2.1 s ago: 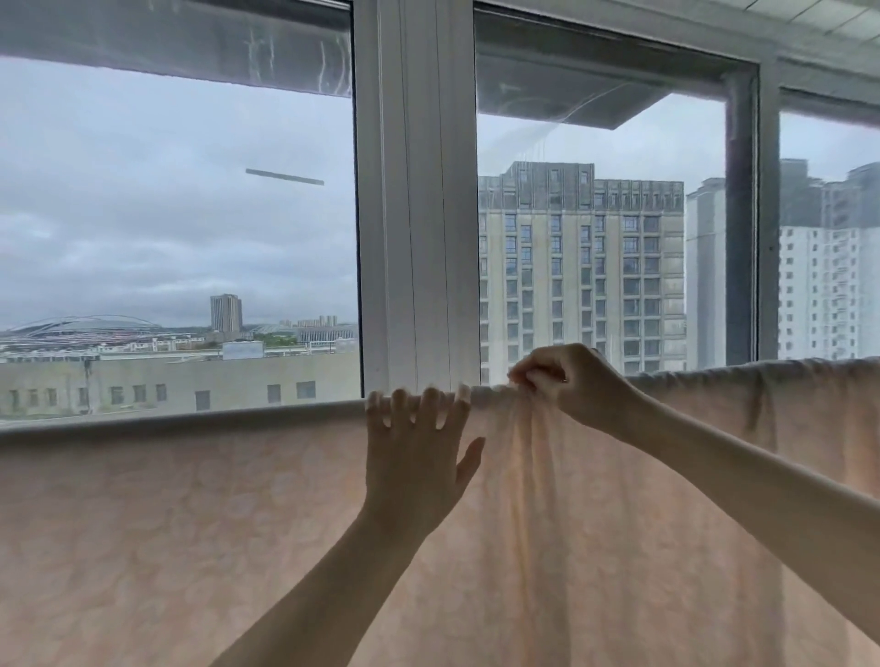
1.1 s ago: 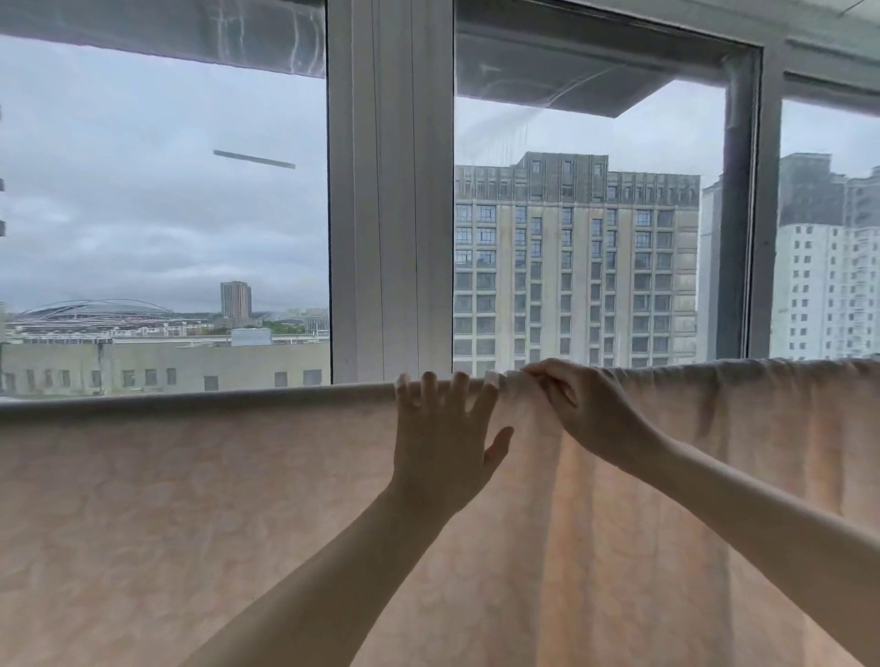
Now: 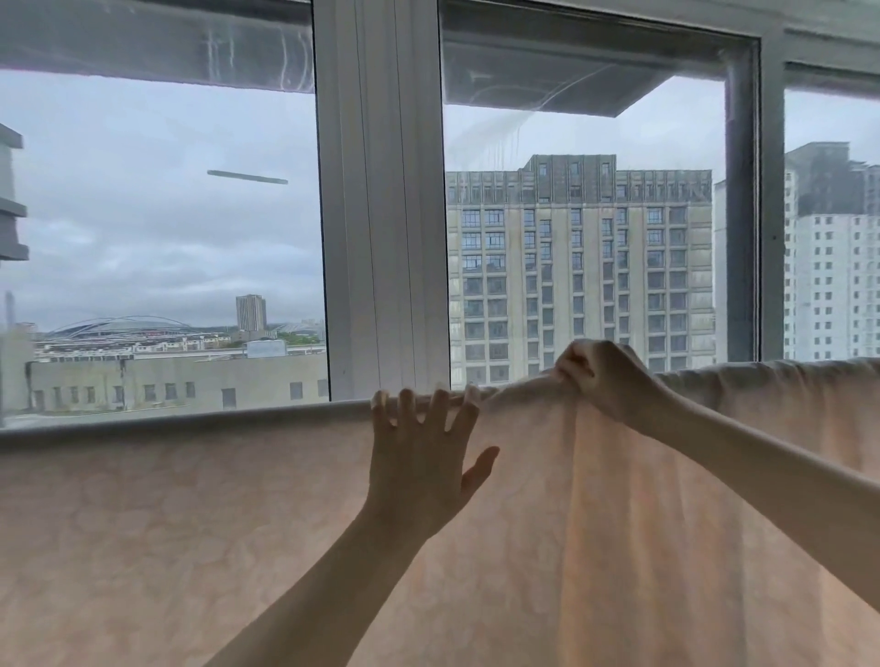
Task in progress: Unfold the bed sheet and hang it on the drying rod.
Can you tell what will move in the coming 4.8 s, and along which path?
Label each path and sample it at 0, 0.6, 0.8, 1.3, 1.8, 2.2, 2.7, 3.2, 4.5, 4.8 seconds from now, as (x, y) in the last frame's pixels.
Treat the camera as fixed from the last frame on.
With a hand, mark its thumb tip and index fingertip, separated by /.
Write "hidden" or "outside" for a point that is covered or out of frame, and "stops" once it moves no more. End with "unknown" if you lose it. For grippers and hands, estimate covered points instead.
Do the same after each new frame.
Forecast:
peach patterned bed sheet: (461, 550) (464, 548) (478, 550) (573, 532) (558, 535) (595, 538) (580, 526) (603, 523) (690, 531) (734, 532)
left hand: (486, 444)/(457, 390) (478, 441)/(451, 390) (500, 438)/(471, 387) (593, 429)/(558, 394) (584, 431)/(553, 385) (626, 437)/(600, 383) (607, 427)/(583, 376) (611, 424)/(585, 375) (705, 413)/(660, 378) (746, 417)/(710, 371)
right hand: (562, 356)/(558, 366) (624, 361)/(618, 348) (641, 387)/(634, 373) (635, 372)/(626, 368) (627, 350)/(634, 371) (632, 367)/(624, 376) (687, 354)/(676, 348) (690, 375)/(681, 368) (765, 359)/(756, 360) (794, 371)/(775, 350)

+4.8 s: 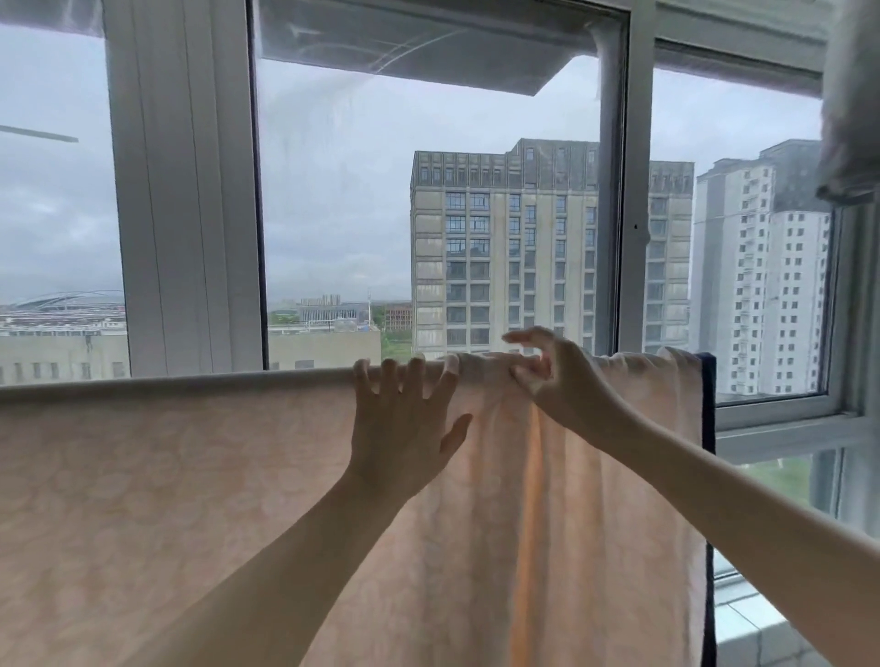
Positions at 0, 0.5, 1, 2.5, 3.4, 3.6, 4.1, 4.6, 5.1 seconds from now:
peach patterned bed sheet: (413, 536) (400, 526) (398, 529) (405, 530) (472, 495) (479, 497) (479, 507) (533, 507) (556, 507)
left hand: (461, 412)/(439, 363) (444, 409)/(421, 357) (443, 410)/(425, 357) (450, 409)/(428, 362) (507, 395)/(486, 357) (510, 392)/(480, 364) (517, 393)/(485, 367) (582, 395)/(552, 360) (599, 395)/(573, 359)
right hand: (515, 364)/(502, 341) (508, 359)/(506, 361) (559, 366)/(551, 356) (532, 345)/(528, 349) (640, 333)/(630, 337) (605, 351)/(593, 341) (616, 374)/(615, 379) (611, 343)/(609, 339) (638, 346)/(626, 344)

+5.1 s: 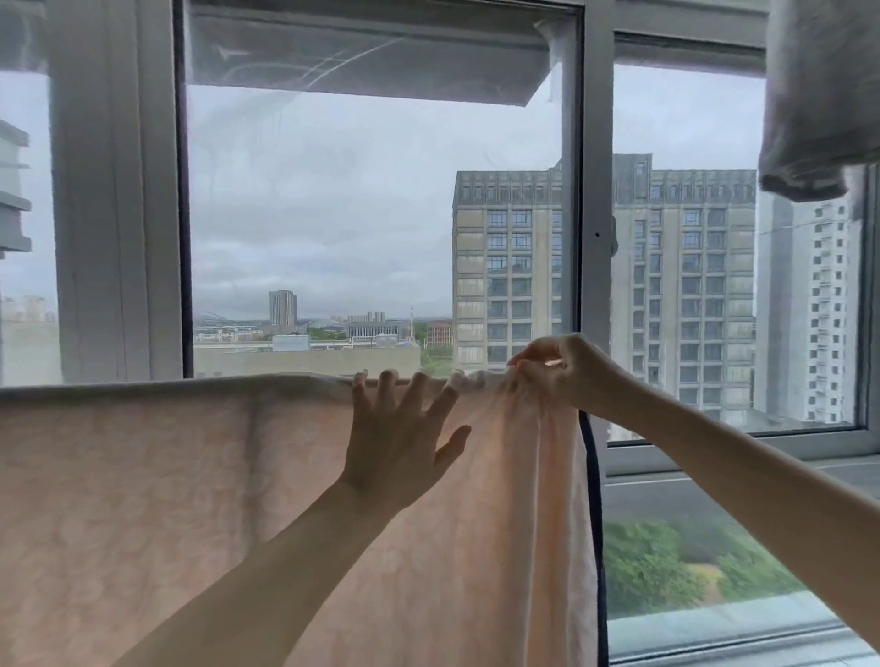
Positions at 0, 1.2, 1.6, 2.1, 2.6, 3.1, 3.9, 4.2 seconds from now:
peach patterned bed sheet: (392, 557) (420, 552) (411, 541) (425, 539) (311, 541) (255, 614) (243, 601) (199, 594)
left hand: (463, 426)/(446, 382) (499, 423)/(476, 378) (488, 420)/(467, 374) (476, 384)/(474, 368) (342, 385)/(344, 382) (322, 378)/(326, 380) (270, 403)/(277, 395) (151, 411)/(170, 383)
right hand: (519, 369)/(510, 365) (553, 397)/(556, 393) (604, 368)/(606, 367) (568, 370)/(561, 364) (528, 375)/(527, 372) (538, 369)/(533, 374) (463, 390)/(462, 378) (362, 392)/(370, 379)

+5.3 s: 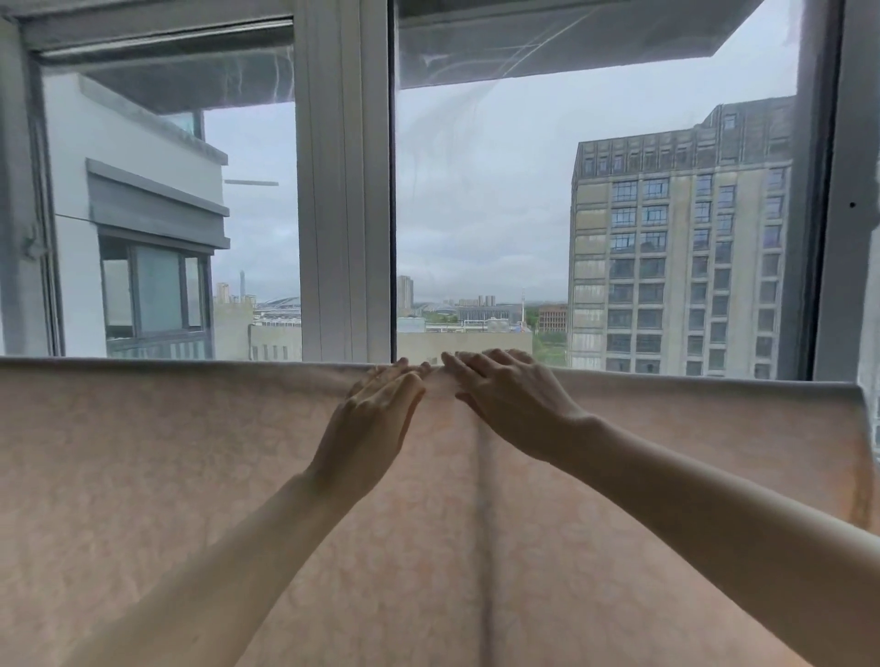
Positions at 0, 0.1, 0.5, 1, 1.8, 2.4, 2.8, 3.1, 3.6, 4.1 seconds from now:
peach patterned bed sheet: (419, 523) (415, 520) (398, 513) (341, 517) (276, 509) (262, 507) (250, 501) (246, 498) (224, 500) (171, 500)
left hand: (419, 401)/(421, 397) (407, 391)/(406, 390) (286, 372)/(293, 368) (277, 394)/(287, 376) (223, 383)/(226, 382) (231, 383)/(239, 373) (228, 389)/(236, 373) (195, 377)/(205, 357) (164, 398)/(173, 383) (163, 392)/(167, 381)
right hand: (462, 397)/(453, 353) (456, 392)/(444, 357) (453, 390)/(434, 361) (399, 404)/(384, 361) (331, 396)/(323, 365) (337, 394)/(322, 355) (278, 389)/(247, 355) (283, 391)/(257, 364) (269, 400)/(237, 367) (222, 392)/(181, 359)

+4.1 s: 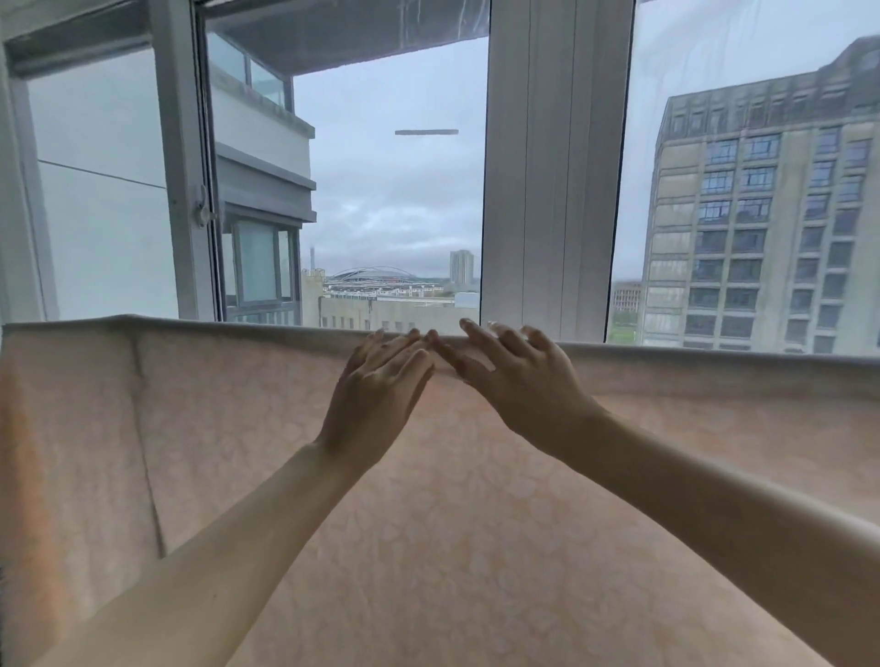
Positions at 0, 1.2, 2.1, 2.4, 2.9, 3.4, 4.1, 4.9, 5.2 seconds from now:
peach patterned bed sheet: (454, 509) (368, 489) (379, 478) (360, 477) (320, 468) (291, 472) (252, 460) (223, 457) (203, 456)
left hand: (427, 373)/(428, 361) (350, 361)/(355, 359) (299, 363)/(307, 352) (302, 366)/(310, 346) (271, 348)/(278, 332) (243, 369)/(252, 356) (223, 349)/(229, 337) (183, 361)/(194, 339) (176, 359)/(183, 339)
right hand: (485, 376)/(446, 334) (405, 361)/(382, 333) (408, 374)/(379, 329) (361, 370)/(339, 330) (357, 357)/(333, 330) (329, 373)/(309, 331) (273, 345)/(274, 323) (234, 361)/(225, 325) (220, 359)/(215, 332)

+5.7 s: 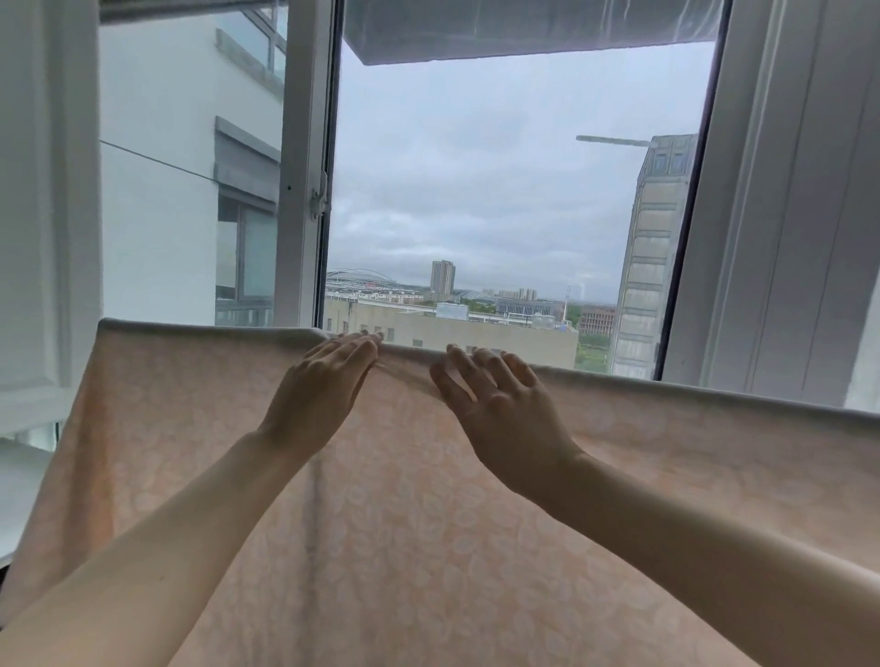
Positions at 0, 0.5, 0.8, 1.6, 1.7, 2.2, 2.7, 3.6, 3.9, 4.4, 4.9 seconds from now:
peach patterned bed sheet: (461, 523) (420, 518) (419, 522) (334, 511) (321, 505) (307, 493) (315, 470) (281, 480) (277, 472) (274, 470) (249, 476)
left hand: (370, 366)/(375, 351) (361, 404)/(367, 380) (339, 378)/(339, 367) (300, 355)/(305, 350) (298, 355)/(301, 353) (235, 328)/(246, 330) (223, 281)/(223, 285) (197, 367)/(202, 367) (181, 350)/(184, 356) (106, 310)/(126, 313) (109, 330)/(117, 338)
right hand: (478, 408)/(449, 362) (396, 381)/(390, 342) (394, 391)/(377, 355) (330, 358)/(332, 324) (324, 349)/(329, 322) (346, 363)/(326, 327) (338, 328)/(323, 283) (278, 362)/(250, 346) (269, 365)/(265, 364) (283, 362)/(272, 359) (282, 353)/(272, 360)

